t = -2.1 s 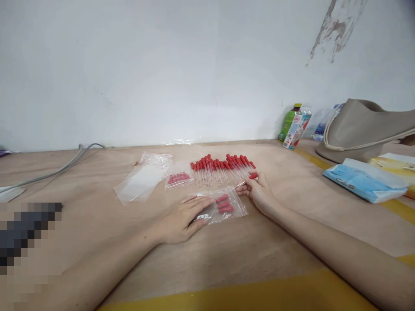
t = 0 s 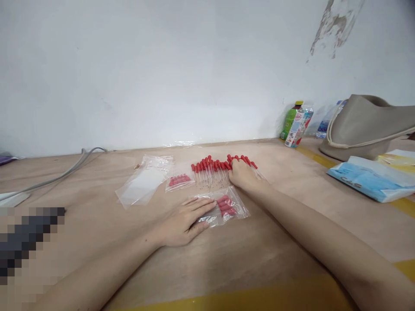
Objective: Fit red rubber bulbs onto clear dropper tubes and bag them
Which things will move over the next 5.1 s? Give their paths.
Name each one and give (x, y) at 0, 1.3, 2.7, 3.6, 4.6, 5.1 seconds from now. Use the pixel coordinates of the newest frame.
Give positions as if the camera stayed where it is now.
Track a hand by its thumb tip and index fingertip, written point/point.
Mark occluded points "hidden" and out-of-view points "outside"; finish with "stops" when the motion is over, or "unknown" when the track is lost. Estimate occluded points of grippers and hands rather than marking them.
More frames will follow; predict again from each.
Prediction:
clear zip bag: (222, 207) (221, 208) (220, 208) (219, 207) (228, 194) (202, 177)
clear dropper with red bulb: hidden (245, 179) (217, 200) hidden hidden hidden
left hand: (207, 224)/(218, 204) (208, 224)/(218, 204) (207, 224)/(219, 202) (207, 224)/(217, 205) (196, 200)/(193, 183) (185, 192)/(180, 186)
right hand: (233, 169)/(232, 166) (243, 176)/(253, 167) (229, 197)/(226, 197) (231, 194)/(227, 198) (238, 179)/(232, 184) (215, 177)/(214, 175)

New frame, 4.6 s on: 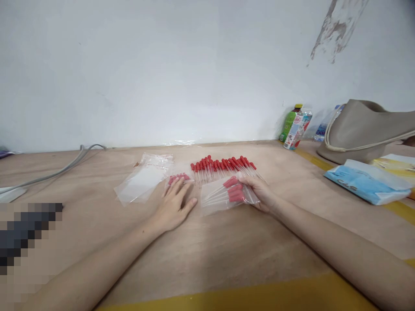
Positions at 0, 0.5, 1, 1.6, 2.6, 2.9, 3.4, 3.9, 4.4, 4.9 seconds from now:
clear zip bag: (227, 194) (202, 177) (177, 175) stops
clear zip bag: (137, 186) (137, 186) (137, 186) (130, 184) (206, 209) stops
clear dropper with red bulb: hidden hidden hidden hidden hidden hidden (244, 169) (236, 192) (239, 185) (236, 192)
left hand: (195, 199)/(193, 182) (184, 191)/(180, 185) (179, 191)/(164, 172) (150, 180)/(145, 180) (210, 227)/(218, 208) (202, 226)/(215, 211) (204, 224)/(216, 210) (204, 224)/(216, 210) (201, 224)/(210, 210) (200, 224)/(209, 210)
right hand: (237, 179)/(231, 184) (215, 177)/(214, 175) unknown

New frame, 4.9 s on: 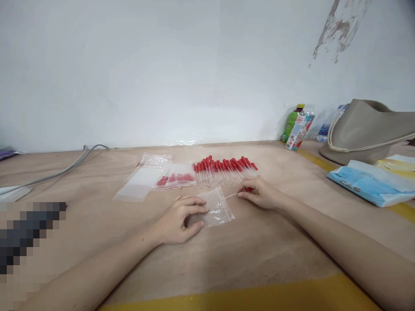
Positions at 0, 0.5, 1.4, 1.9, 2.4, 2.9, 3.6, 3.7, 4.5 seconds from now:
clear zip bag: (209, 209) (210, 208) (206, 208) (207, 209) (207, 208) (207, 208) (211, 207) (212, 206) (210, 198)
clear dropper with red bulb: (237, 193) (233, 200) (242, 186) (238, 188) (236, 188) (222, 194) (219, 202) (219, 201) (217, 198)
left hand: (202, 224)/(211, 210) (202, 224)/(212, 206) (206, 213)/(210, 206) (206, 213)/(210, 205) (206, 213)/(210, 205) (208, 212)/(210, 197) (199, 220)/(211, 204) (201, 220)/(213, 203) (203, 215)/(208, 202)
right hand: (241, 194)/(239, 196) (231, 204)/(228, 206) (245, 173)/(245, 179) (240, 177)/(241, 183) (242, 176)/(242, 182) (227, 195)/(224, 193) (223, 203)/(223, 201) (223, 203)/(224, 198) (227, 196)/(232, 198)

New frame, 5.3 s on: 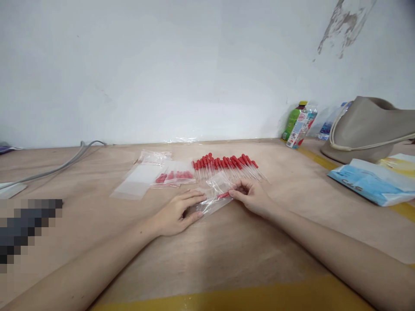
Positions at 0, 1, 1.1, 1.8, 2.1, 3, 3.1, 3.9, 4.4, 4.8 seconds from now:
clear zip bag: (211, 194) (213, 198) (213, 198) (217, 199) (216, 199) (218, 200) (218, 200) (217, 201) stops
clear dropper with red bulb: (216, 200) (216, 206) (216, 205) (215, 208) (215, 208) (215, 208) (215, 208) (215, 208) (215, 212) (215, 212)
clear dropper with red bulb: hidden hidden hidden hidden (221, 166) (245, 174) (248, 176) (222, 199) (216, 206) (215, 207)
right hand: (228, 192)/(232, 192) (233, 191)/(232, 184) (233, 190)/(229, 185) (219, 172)/(221, 170) (220, 170)/(220, 170) unknown

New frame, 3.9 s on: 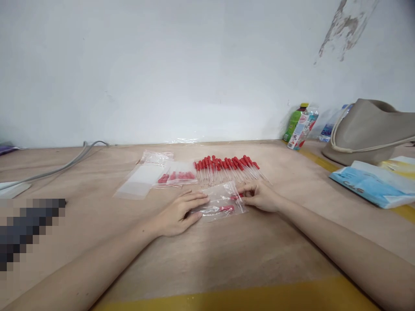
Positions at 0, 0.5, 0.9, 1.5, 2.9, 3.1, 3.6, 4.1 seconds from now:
clear dropper with red bulb: (224, 200) (218, 207) stops
clear dropper with red bulb: hidden hidden hidden hidden (246, 173) (249, 176) (247, 181) (236, 190)
left hand: (201, 214)/(212, 200) (203, 217)/(213, 202) (203, 218)/(212, 197) (200, 216)/(206, 188) (199, 217)/(209, 193) (200, 218)/(212, 199) (201, 218)/(214, 205) (201, 218)/(214, 205)
right hand: (237, 203)/(234, 198) (232, 205)/(229, 202) (233, 204)/(230, 198) (238, 184)/(236, 184) (239, 177)/(247, 161) (243, 181)/(256, 163) (245, 179)/(256, 170) (240, 184)/(247, 181)

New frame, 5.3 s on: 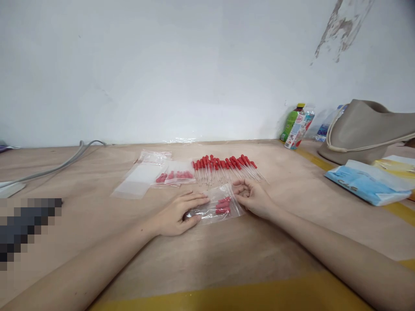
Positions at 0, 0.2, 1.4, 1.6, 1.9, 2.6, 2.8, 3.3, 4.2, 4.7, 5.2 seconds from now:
clear dropper with red bulb: hidden hidden hidden hidden hidden (248, 181) (246, 182) (252, 182) (236, 187) (225, 194) (216, 201)
left hand: (199, 218)/(211, 200) (200, 218)/(212, 200) (200, 218)/(201, 209) (201, 219)/(200, 211) (201, 219)/(201, 210) (201, 220)/(211, 203) (201, 221)/(212, 204) (201, 220)/(211, 203) (202, 221)/(212, 203) (202, 221)/(212, 200) (203, 221)/(212, 200)
right hand: (232, 197)/(234, 186) (231, 198)/(230, 185) (223, 170)/(228, 169) (223, 171)/(227, 171) (227, 175)/(226, 172) (244, 173)/(251, 162) (242, 173)/(247, 167) (253, 167)/(254, 166) (238, 179)/(238, 176) (233, 192)/(232, 181) (229, 196)/(228, 183)

